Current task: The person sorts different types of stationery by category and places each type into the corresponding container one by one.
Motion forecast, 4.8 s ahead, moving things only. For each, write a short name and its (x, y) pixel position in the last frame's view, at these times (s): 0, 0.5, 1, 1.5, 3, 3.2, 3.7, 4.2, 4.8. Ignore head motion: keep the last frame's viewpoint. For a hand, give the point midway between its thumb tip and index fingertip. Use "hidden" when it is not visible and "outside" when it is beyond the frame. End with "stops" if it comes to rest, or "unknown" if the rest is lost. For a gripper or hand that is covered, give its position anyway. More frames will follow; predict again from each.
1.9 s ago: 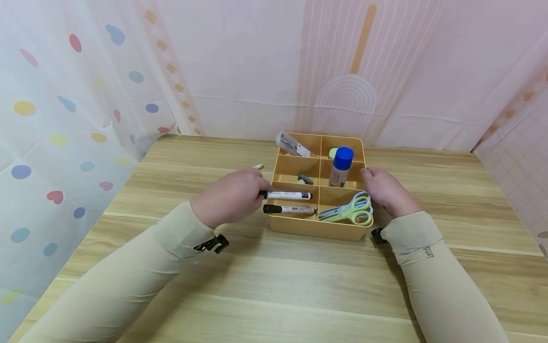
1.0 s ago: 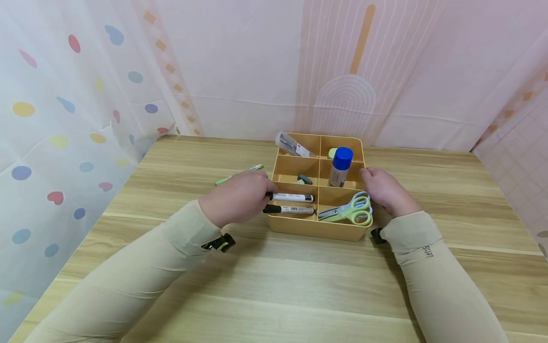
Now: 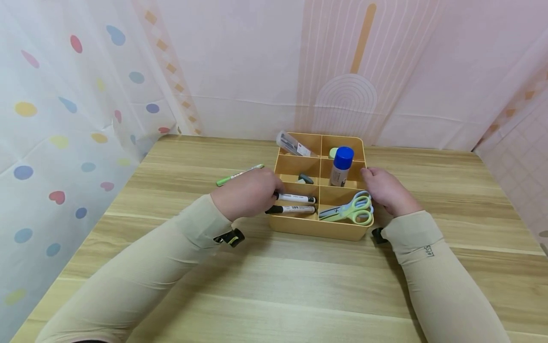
left hand: (264, 199) (268, 201) (268, 201) (273, 199) (237, 167) (234, 167) (233, 172) stops

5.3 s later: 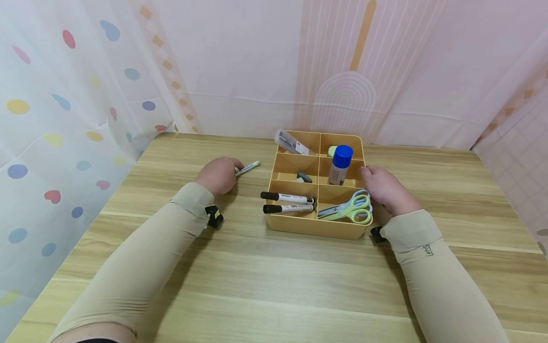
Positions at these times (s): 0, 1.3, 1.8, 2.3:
green and white pen: (239, 172) (248, 166) (264, 173) (275, 183)
left hand: (227, 173) (234, 167) (247, 176) (257, 186)

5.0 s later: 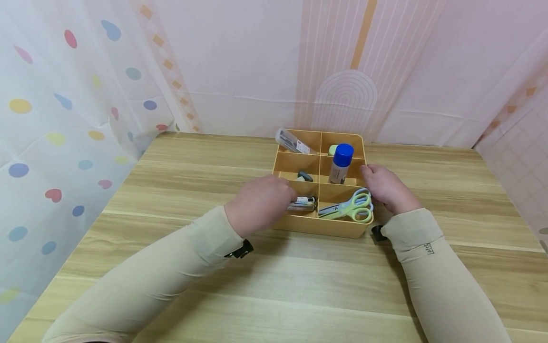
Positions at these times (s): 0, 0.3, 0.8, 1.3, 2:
left hand: (274, 204) (276, 205) (278, 205) (278, 205) (283, 197)

